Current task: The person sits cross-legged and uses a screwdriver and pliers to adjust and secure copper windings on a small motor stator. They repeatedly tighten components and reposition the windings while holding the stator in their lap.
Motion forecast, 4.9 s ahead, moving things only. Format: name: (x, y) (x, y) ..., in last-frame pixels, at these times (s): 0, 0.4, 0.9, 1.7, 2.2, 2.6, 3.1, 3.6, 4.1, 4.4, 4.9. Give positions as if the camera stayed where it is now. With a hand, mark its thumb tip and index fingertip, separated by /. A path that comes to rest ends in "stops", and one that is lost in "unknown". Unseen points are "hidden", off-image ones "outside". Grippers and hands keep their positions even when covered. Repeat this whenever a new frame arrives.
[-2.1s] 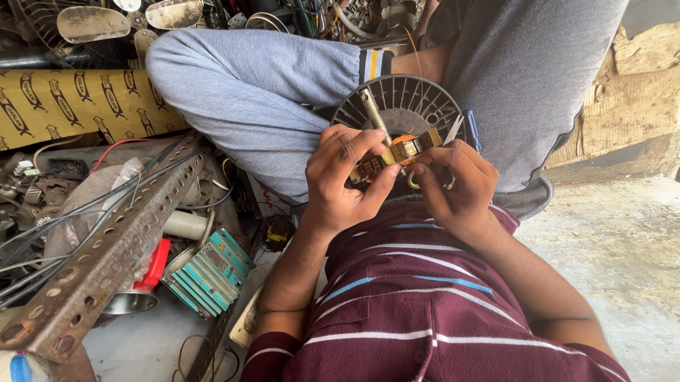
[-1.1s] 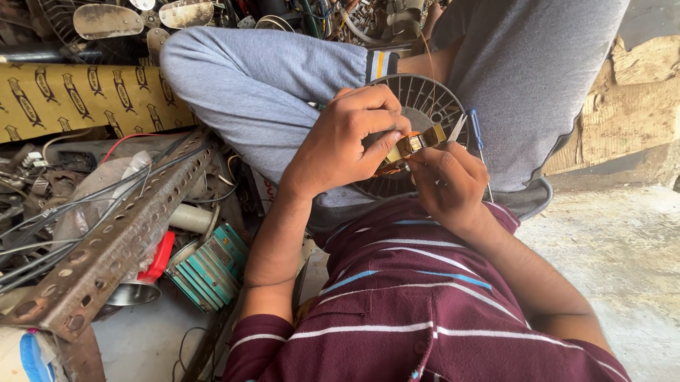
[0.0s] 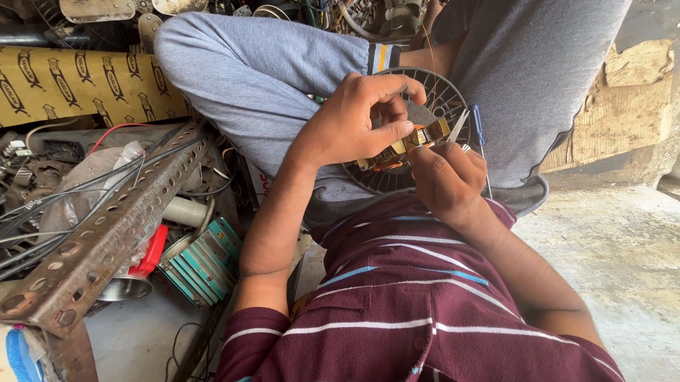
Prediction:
small motor stator with copper windings: (402, 146) (401, 145) (399, 146) (392, 152) (398, 168) (399, 168) (395, 167) (398, 171) (370, 157) (385, 187) (385, 187)
thin copper wire strand: (431, 55) (429, 54) (424, 54) (406, 57) (406, 62) (382, 105) (378, 90) (379, 107) (404, 101) (394, 102) (413, 96)
left hand: (409, 125)/(421, 102) (400, 125)/(410, 113) (397, 125)/(406, 117) (401, 167)/(359, 121) (381, 174)/(367, 159) (373, 179)/(355, 151) (379, 175)/(357, 148) (394, 183)/(361, 139) (354, 168)/(345, 120) (396, 127)/(405, 113) (355, 104)/(348, 84)
right hand: (415, 153)/(413, 148) (413, 152)/(412, 148) (411, 153)/(408, 150) (434, 120)/(431, 112) (399, 123)/(401, 125) (394, 97)/(403, 105) (384, 56)/(381, 79) (379, 61)/(383, 76) (428, 30)/(419, 52) (433, 47)/(425, 70) (428, 130)/(426, 126)

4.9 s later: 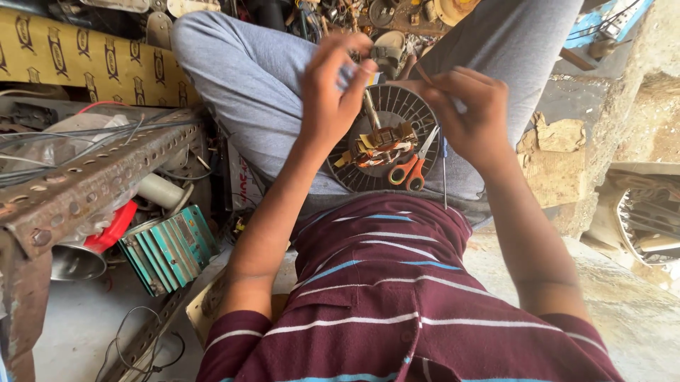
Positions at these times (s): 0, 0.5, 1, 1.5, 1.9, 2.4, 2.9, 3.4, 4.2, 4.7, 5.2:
small motor stator with copper windings: (380, 146) (380, 146) (380, 146) (380, 146) (380, 146) (380, 146) (380, 146) (380, 146) (396, 137) (408, 140) (408, 147)
thin copper wire strand: (416, 68) (327, 105) (319, 99) (385, 191) (370, 99) (380, 102) (321, 114) hidden hidden hidden hidden
left hand: (372, 58)/(368, 42) (397, 148)/(393, 143) (392, 209)/(387, 212) (376, 229)/(360, 221) (370, 100)/(356, 91) (388, 58)/(372, 60) (384, 195)/(379, 196) (368, 99)/(363, 91) (391, 149)/(389, 132) (394, 153)/(388, 125) (366, 113)/(387, 95)
right hand: (428, 92)/(428, 89) (415, 113)/(416, 106) (416, 118)/(404, 116) (405, 167)/(403, 157) (389, 185)/(391, 156) (386, 98)/(383, 90) (414, 147)/(402, 141) (392, 173)/(391, 147) (398, 152)/(407, 124) (395, 150)/(407, 113) (402, 168)/(410, 149)

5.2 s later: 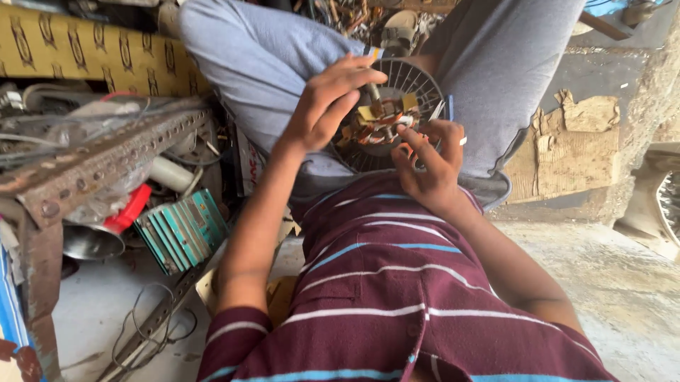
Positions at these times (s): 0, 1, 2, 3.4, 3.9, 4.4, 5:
left hand: (355, 95)/(376, 75) (403, 80)/(364, 94) (381, 47)/(368, 43) (399, 47)/(390, 46) (376, 146)/(363, 148) (404, 35)/(393, 33) (375, 100)/(356, 109)
right hand: (396, 153)/(402, 131) (398, 75)/(395, 72) (392, 118)/(398, 105) (385, 80)/(382, 69) (397, 141)/(392, 124) (391, 73)/(393, 56) (403, 151)/(401, 130)

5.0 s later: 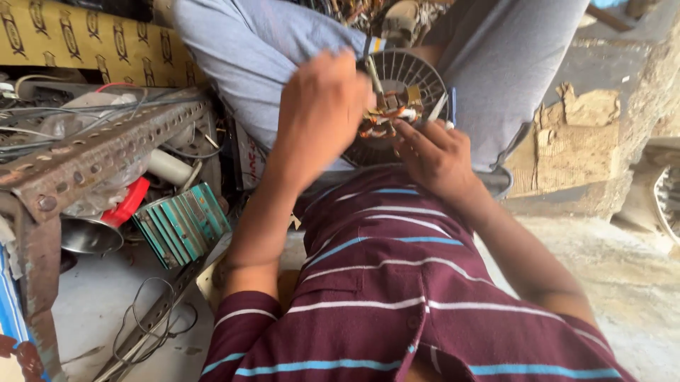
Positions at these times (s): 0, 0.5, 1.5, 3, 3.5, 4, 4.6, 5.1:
small motor stator with copper windings: (389, 112) (389, 112) (389, 112) (389, 112) (389, 112) (375, 113) (362, 120) (362, 111)
thin copper wire strand: hidden hidden hidden (312, 73) (374, 87) (378, 84) (376, 69) (370, 57)
left hand: (371, 94)/(352, 103) outside (392, 5)/(376, 8) (382, 181)/(381, 182) (374, 68)/(359, 59) (371, 70)/(358, 60) (376, 45)/(363, 46) (366, 32)/(352, 34)
right hand: (401, 144)/(398, 124) (368, 55)/(364, 39) (386, 69)/(393, 56) (411, 78)/(417, 79) (391, 152)/(394, 126) (395, 115)/(412, 83) (405, 116)/(420, 89) (404, 102)/(416, 76)

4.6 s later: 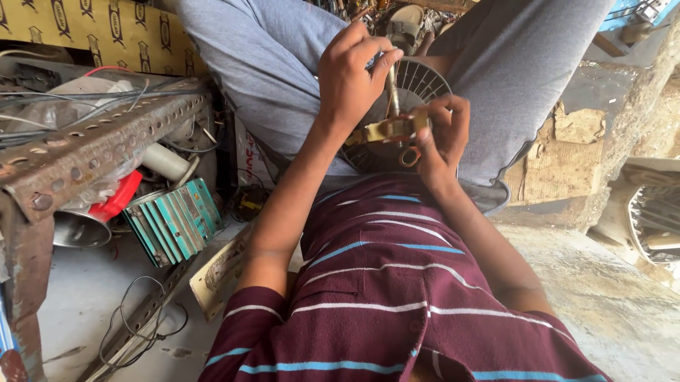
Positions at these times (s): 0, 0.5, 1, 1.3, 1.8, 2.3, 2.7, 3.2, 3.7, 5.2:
small motor stator with copper windings: (389, 129) (389, 119) (407, 129) stops
thin copper wire strand: (395, 74) (390, 61) (363, 61) (346, 61) (315, 61) (329, 70) (341, 78) hidden hidden hidden
left hand: (398, 49)/(385, 49) (389, 35)/(375, 35) (412, 28)/(392, 25) (416, 103)/(403, 105) (379, 137)/(364, 137) (430, 28)/(419, 29) (390, 163)/(377, 164) (384, 67)/(379, 55) (445, 25)/(433, 22) (433, 25)/(422, 20)
right hand: (421, 125)/(437, 99) (421, 111)/(434, 85) (401, 74)/(395, 83) (411, 84)/(409, 78) (398, 152)/(399, 132) (410, 67)/(408, 50) (416, 145)/(412, 130) (400, 164)/(395, 142) (408, 82)/(406, 65) (414, 69)/(416, 57)

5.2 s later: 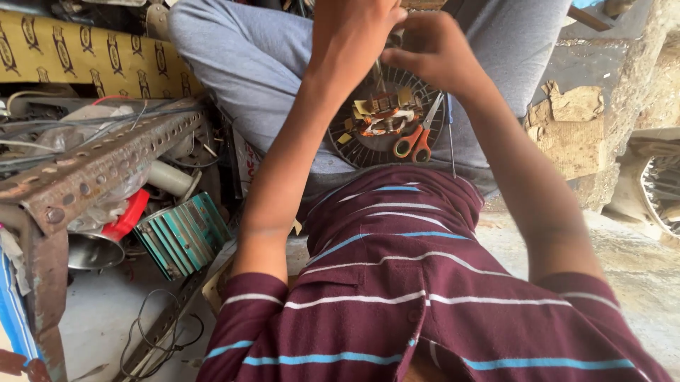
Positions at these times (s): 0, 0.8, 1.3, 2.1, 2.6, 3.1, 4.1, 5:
left hand: (400, 11)/(389, 9) (375, 55)/(366, 44) (394, 132)/(390, 138) (413, 17)/(399, 11) (363, 118)/(350, 124) (405, 23)/(395, 24) (401, 31)/(390, 37) (405, 20)/(395, 21)
right hand: (389, 57)/(389, 46) (395, 123)/(405, 120) (411, 77)/(409, 73) (387, 66)/(394, 48) (389, 142)/(384, 117) (388, 58)/(382, 44) (389, 61)/(386, 47) (392, 68)/(396, 57)

